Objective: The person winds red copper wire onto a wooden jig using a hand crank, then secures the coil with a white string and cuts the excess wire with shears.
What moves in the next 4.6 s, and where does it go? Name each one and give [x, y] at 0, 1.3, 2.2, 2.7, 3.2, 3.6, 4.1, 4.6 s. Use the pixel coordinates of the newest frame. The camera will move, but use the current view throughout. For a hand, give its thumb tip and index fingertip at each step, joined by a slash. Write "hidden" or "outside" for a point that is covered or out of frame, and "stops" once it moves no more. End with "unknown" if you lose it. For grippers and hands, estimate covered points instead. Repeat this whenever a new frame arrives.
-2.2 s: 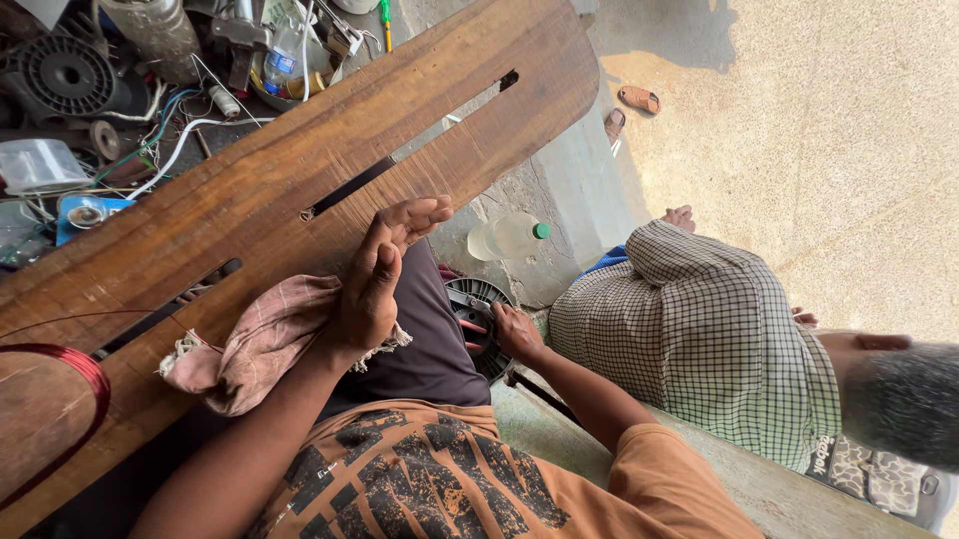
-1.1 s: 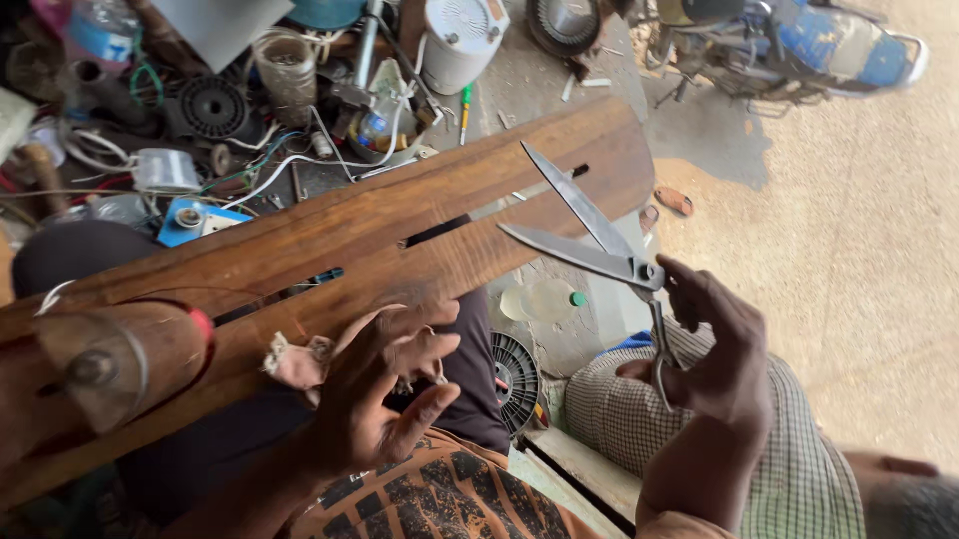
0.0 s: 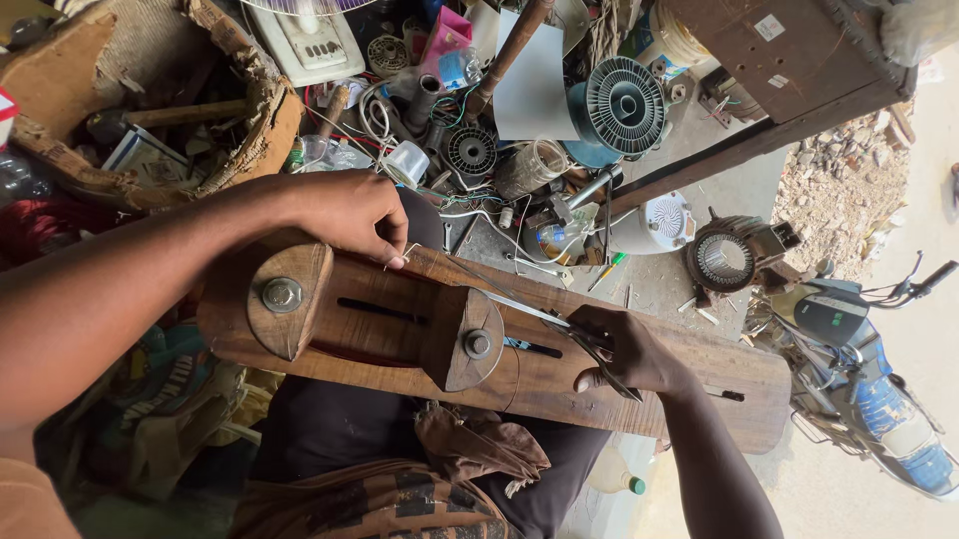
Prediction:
large metal shears: [569, 328] [487, 274] [469, 263] [481, 270] [478, 273] [471, 287] [462, 293] [461, 291]
white string: [405, 255] [426, 259] [414, 245] [409, 246] [410, 245] [408, 246] [412, 257] [412, 256]
left hand: [394, 270]/[392, 254] [433, 266]/[433, 254] [429, 266]/[430, 255] [426, 259]/[418, 257] [423, 255]/[417, 247] [417, 255]/[411, 246] [422, 264]/[407, 247] [421, 261]/[408, 245]
right hand: [574, 396]/[569, 324] [528, 326]/[501, 271] [503, 326]/[481, 265] [524, 341]/[512, 272] [517, 338]/[513, 279] [513, 358]/[522, 309] [501, 356]/[514, 313] [505, 342]/[512, 308]

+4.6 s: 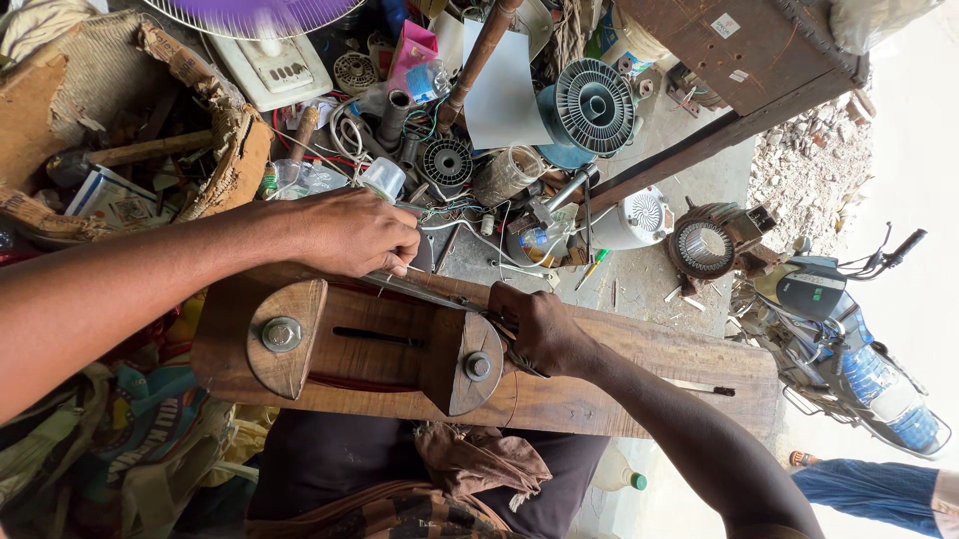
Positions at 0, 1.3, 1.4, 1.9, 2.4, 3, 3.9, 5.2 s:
large metal shears: [448, 302] [442, 293] [442, 293] [441, 294] [442, 296] [443, 294] [560, 312] hidden
wooden winding jig with red coil: [482, 355] [482, 355] [482, 355] [482, 355] [482, 355] [482, 355] [482, 355] [502, 360]
left hand: [405, 277]/[390, 262] [403, 270]/[395, 263] [403, 269]/[395, 261] [405, 270]/[403, 258] [408, 271]/[399, 253] [404, 269]/[400, 257] [398, 209]/[415, 174] [298, 285]/[299, 272]
right hand: [495, 349]/[500, 315] [494, 305]/[489, 287] [488, 306]/[488, 291] [486, 312]/[489, 285] [506, 325]/[498, 290] [489, 313]/[494, 291] [539, 362]/[579, 317] [467, 491]/[484, 497]

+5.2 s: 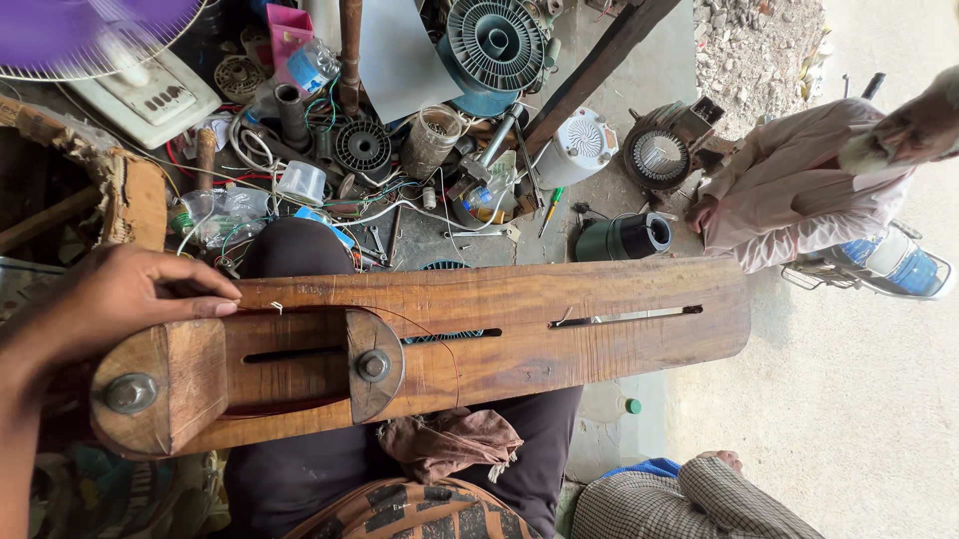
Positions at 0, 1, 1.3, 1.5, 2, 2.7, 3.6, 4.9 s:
pinkish-brown cloth rag: [450, 440] [450, 440] [438, 429] [448, 445] [482, 307] [472, 322] [429, 315] [453, 323]
left hand: [234, 317]/[236, 302] [195, 393]/[171, 395] [247, 417]/[219, 424] [264, 428]/[228, 430] [264, 419]/[248, 400] [321, 463]/[319, 421] [314, 459]/[361, 442] [333, 359]/[324, 343]
right hand: [484, 452]/[502, 453] [522, 439]/[521, 426] [437, 445]/[422, 417] [450, 472]/[434, 460] [441, 329]/[445, 304] [446, 349]/[443, 304] [414, 365]/[453, 310] [431, 359]/[447, 314]

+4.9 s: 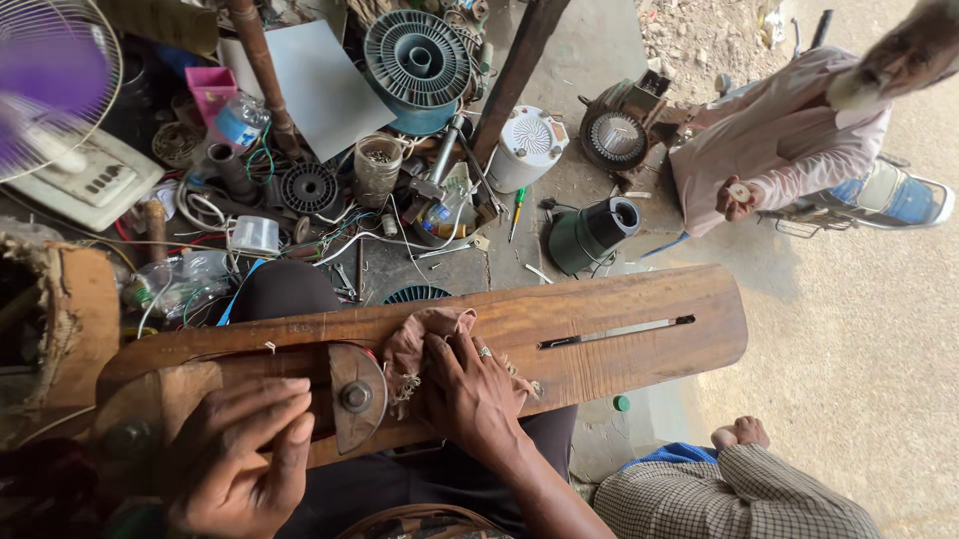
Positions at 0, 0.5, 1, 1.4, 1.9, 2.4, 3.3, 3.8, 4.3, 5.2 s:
wooden winding jig with red coil: [420, 367] [420, 367] [420, 367] [409, 380] [410, 377] [427, 371] [196, 82] [163, 126] [357, 100] [387, 35]
pinkish-brown cloth rag: [435, 347] [451, 352] [450, 359] [475, 369] [485, 379] [523, 345] [482, 116] [393, 200] [464, 186] [431, 158]
left hand: [308, 413]/[295, 398] [326, 504]/[326, 508] [141, 450]/[104, 432] [229, 456]/[198, 450] [81, 443]/[157, 377] [146, 477]/[189, 425] outside [85, 187]/outside outside outside
right hand: [425, 389]/[431, 339] [441, 391]/[448, 337] [437, 391]/[440, 343] [439, 392]/[440, 340] [431, 397]/[431, 329] [510, 325]/[535, 315] [432, 151]/[466, 75] [348, 199]/[375, 151] [428, 175]/[433, 164] [399, 120]/[412, 100]

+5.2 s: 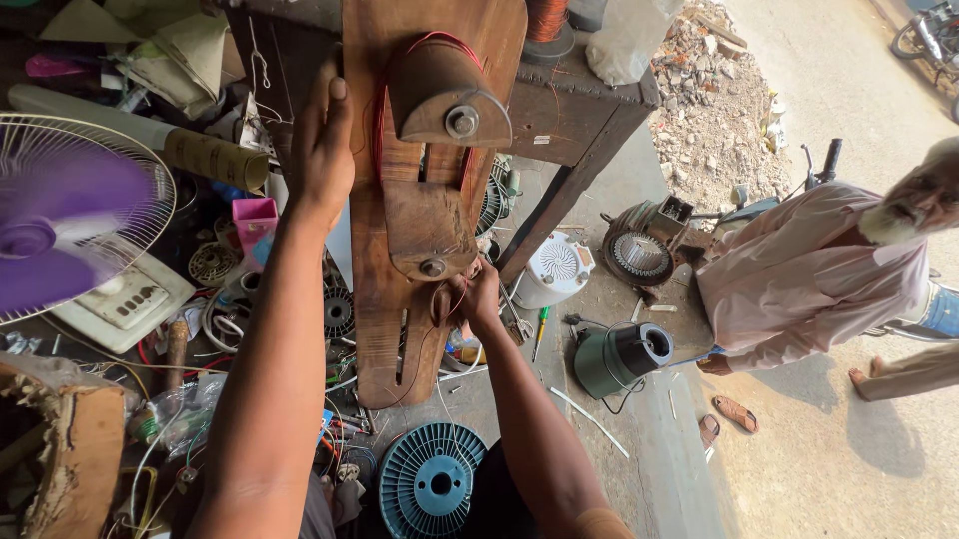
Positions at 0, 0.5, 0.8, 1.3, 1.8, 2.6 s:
pinkish-brown cloth rag: [457, 287] [459, 272] [481, 257] [405, 314] [411, 362] [436, 497]
left hand: [348, 41]/[333, 12] [373, 67]/[359, 25] [389, 131]/[358, 81] [402, 310]/[404, 260] [420, 341]/[385, 290] [443, 454]/[428, 412]
right hand: [428, 252]/[441, 231] [431, 233]/[450, 233] [464, 219]/[497, 214] [406, 324]/[433, 247] [408, 359]/[407, 323] [435, 485]/[434, 455]

